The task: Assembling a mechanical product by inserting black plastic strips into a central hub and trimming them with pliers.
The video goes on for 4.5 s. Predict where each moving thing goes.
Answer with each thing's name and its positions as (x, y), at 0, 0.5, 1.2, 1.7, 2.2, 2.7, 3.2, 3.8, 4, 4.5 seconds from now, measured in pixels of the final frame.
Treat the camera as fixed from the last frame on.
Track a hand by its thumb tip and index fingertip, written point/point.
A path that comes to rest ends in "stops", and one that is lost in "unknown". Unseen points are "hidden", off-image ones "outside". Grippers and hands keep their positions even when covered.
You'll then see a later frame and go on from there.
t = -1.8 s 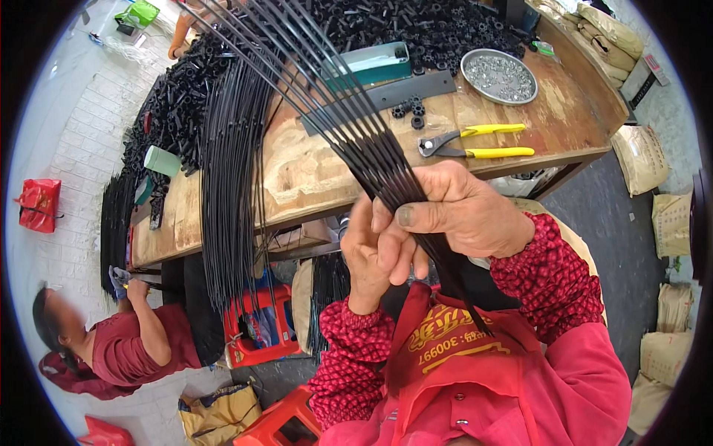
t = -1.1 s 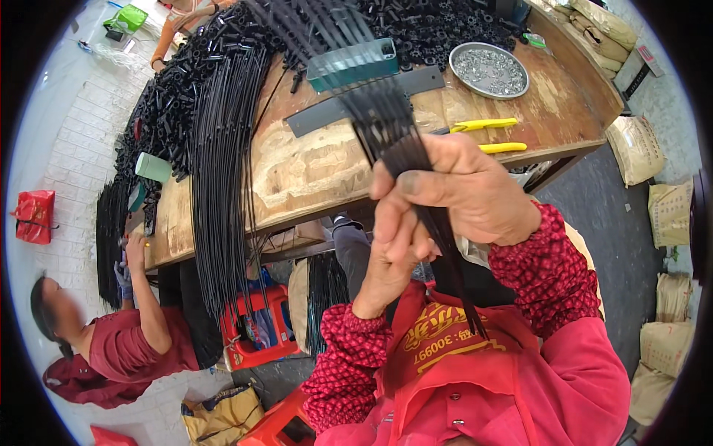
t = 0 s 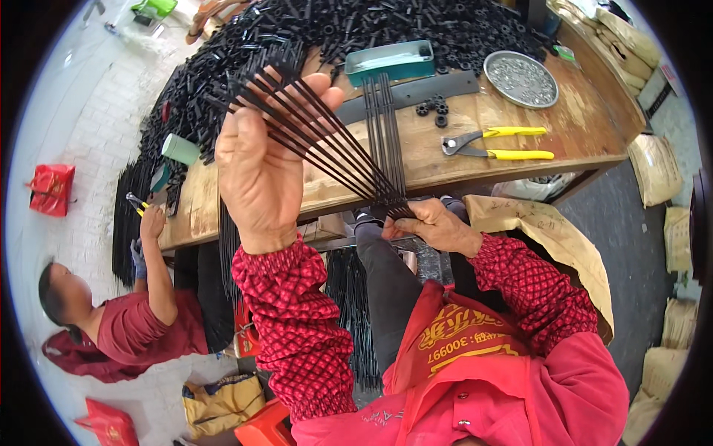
bundle of black umbrella ribs: (384, 201) (383, 200) (403, 185) (401, 167) (405, 180) (387, 192) (380, 196) stops
thin metal wire: hidden hidden hidden hidden hidden (344, 29) (338, 80) (336, 81) (336, 76) (328, 79)
left hand: (230, 116)/(274, 72) (299, 121)/(314, 100) (332, 101)/(335, 78) (325, 103)/(329, 82) (325, 98)/(316, 66) (330, 99)/(325, 68) (325, 106)/(320, 78) (327, 105)/(324, 78) (334, 104)/(336, 80) (339, 106)/(345, 81)
right hand: (397, 223)/(387, 224) (402, 224)/(407, 219) (393, 47)/(392, 47) (398, 54)/(394, 52) (396, 52)/(392, 50) (365, 32)/(363, 34) (371, 78)/(360, 72) (369, 83)/(364, 72) (371, 63)/(362, 54) (372, 61)/(379, 56)

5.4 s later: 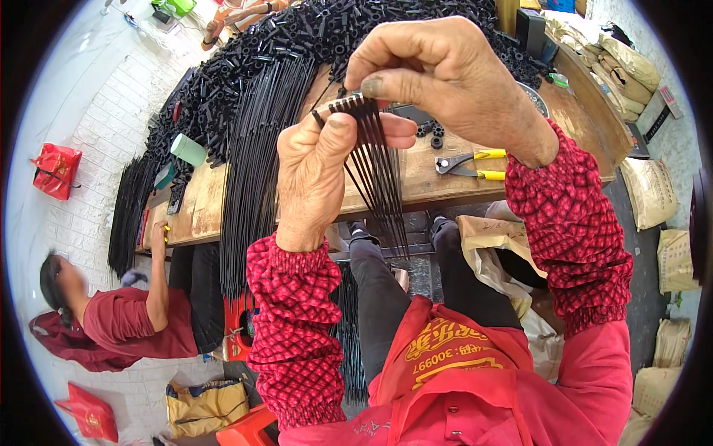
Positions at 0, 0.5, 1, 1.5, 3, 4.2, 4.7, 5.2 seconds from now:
bundle of black umbrella ribs: (383, 201) (385, 215) (392, 210) (402, 222) (404, 232) (398, 226) (393, 223) (394, 220)
thin metal wire: (351, 97) (335, 107) (357, 122) (482, 251) (434, 373) (388, 357) (328, 345) (308, 338)
thin metal wire: hidden hidden hidden hidden (383, 82) (393, 102) (385, 102) (380, 102)
left hand: (338, 109)/(383, 107) (399, 145)/(403, 141) (401, 225)/(410, 213) (403, 233)/(415, 216) (398, 241)/(419, 227) (404, 246)/(420, 227) (399, 242)/(417, 226) (400, 242)/(416, 225)
right hand: (367, 87)/(358, 79) (336, 108)/(387, 120) (349, 103)/(381, 122) (390, 127)/(409, 126) (391, 75)/(390, 75) (417, 98)/(410, 99) (409, 98)/(404, 98) (403, 97)/(400, 97)

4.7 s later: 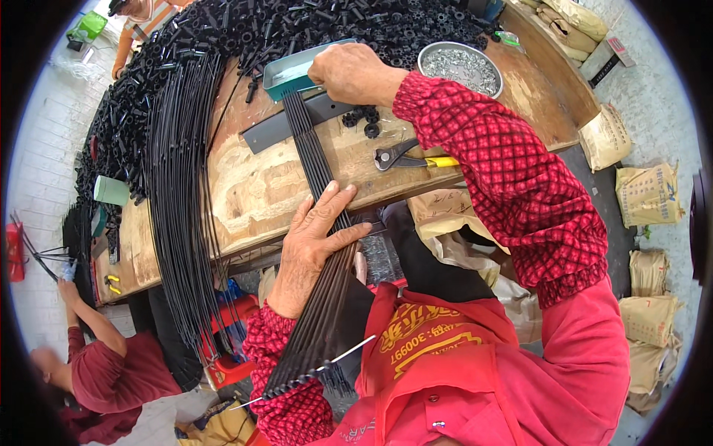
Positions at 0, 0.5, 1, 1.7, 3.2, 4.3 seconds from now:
thin metal wire: (306, 376) (285, 377) (295, 343) (273, 335) (248, 376) (289, 369)
right hand: (332, 79)/(327, 80) (324, 79)/(321, 79) (319, 76)/(312, 77) (329, 76)/(312, 79) (323, 78)/(317, 81) (320, 54)/(319, 53)

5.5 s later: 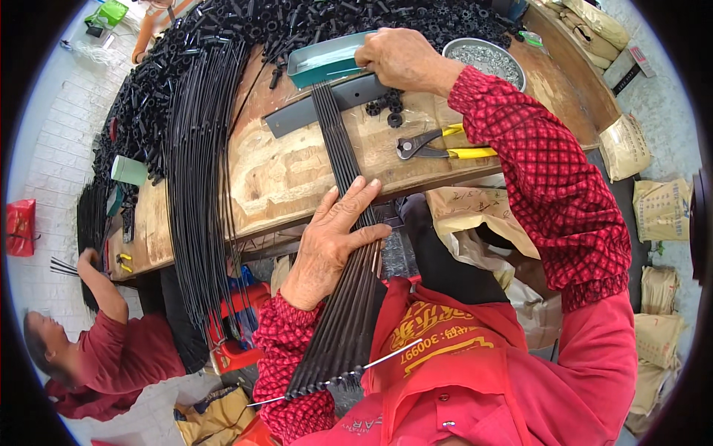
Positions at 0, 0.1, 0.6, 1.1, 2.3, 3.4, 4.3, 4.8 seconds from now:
thin metal wire: (338, 378) (339, 377) hidden hidden hidden hidden (289, 350) (276, 337)
thin metal wire: (343, 76) (343, 78) (340, 78) (342, 78) (334, 78) (333, 79) (331, 79) (317, 84)
right hand: (373, 63)/(366, 63) (376, 62)/(367, 63) (373, 63)/(370, 66) (374, 65)/(368, 66) (365, 65)/(361, 67) (360, 65)/(358, 66) (350, 63)/(346, 64) (320, 72)/(320, 73)

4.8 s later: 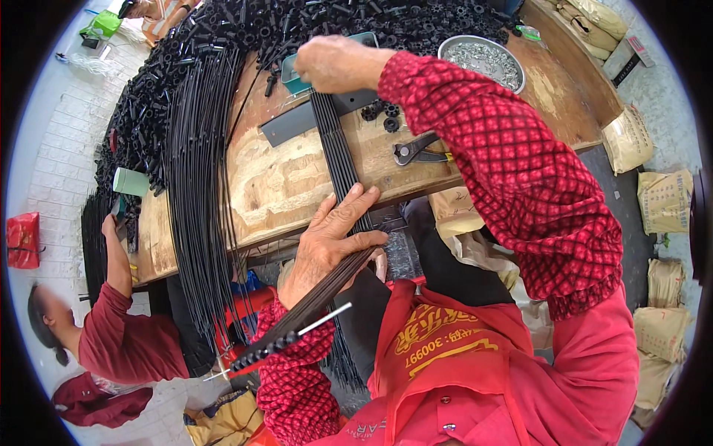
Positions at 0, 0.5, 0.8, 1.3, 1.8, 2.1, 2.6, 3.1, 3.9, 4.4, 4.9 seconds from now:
bundle of black umbrella ribs: (360, 225) (320, 261) (253, 257) (326, 251) (443, 245) (482, 211) (392, 275) (376, 273) (389, 266) (420, 259) (421, 269)
thin metal wire: (278, 345) hidden (418, 294) (438, 237) (570, 203) (497, 232) (392, 265) (373, 252) (381, 256) (388, 274) (399, 258)
thin metal wire: (312, 89) (354, 179) (407, 300) (428, 219) (564, 196) (491, 225) (387, 260) (360, 252) (375, 251) (385, 272) (397, 256)
left hand: (375, 257)/(383, 236) (334, 302)/(343, 273) (135, 319)/(142, 262) (216, 278)/(220, 253) (390, 301)/(405, 279) (432, 307)/(417, 272) (405, 281)/(408, 258) (373, 257)/(385, 250) (401, 255)/(411, 255) (405, 284)/(429, 250) (416, 259)/(423, 256)
right hand: (315, 76)/(315, 78) (276, 110)/(297, 97) (339, 203)/(372, 210) (399, 350)/(371, 319) (516, 182)/(504, 182) (472, 214)/(468, 205) (392, 292)/(387, 275) (413, 256)/(414, 254) (413, 222)/(379, 201) (400, 278)/(402, 270) (405, 225)/(392, 211)

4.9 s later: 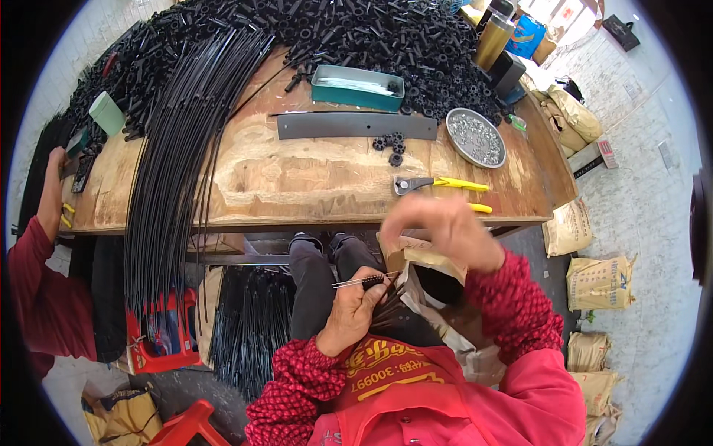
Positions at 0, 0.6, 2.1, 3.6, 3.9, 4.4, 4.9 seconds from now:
bundle of black umbrella ribs: (381, 295) (379, 295) (389, 292) (332, 310) (332, 310) (337, 315) (336, 309)
thin metal wire: (362, 282) (365, 291) hidden (326, 285) (329, 283) (332, 287) (343, 278)
thin metal wire: (360, 280) (364, 290) hidden (325, 281) (326, 279) (329, 284) (340, 276)
black plastic hub: hidden hidden (340, 138) (351, 271) (349, 272) (352, 271) (355, 268)
black plastic hub: hidden hidden (368, 121) (379, 252) (379, 253) (395, 278) (387, 280)
left hand: (379, 285)/(384, 285) (385, 292)/(390, 288) (380, 301)/(381, 287) (348, 298)/(341, 275) (347, 297)/(341, 274) (354, 299)/(347, 276) (352, 295)/(343, 282)
right hand: (416, 239)/(390, 230) (330, 35)/(319, 28) (349, 157)/(358, 139) (349, 273)/(346, 265) (348, 273)/(346, 266) (360, 300)/(359, 272) (359, 291)/(366, 275)

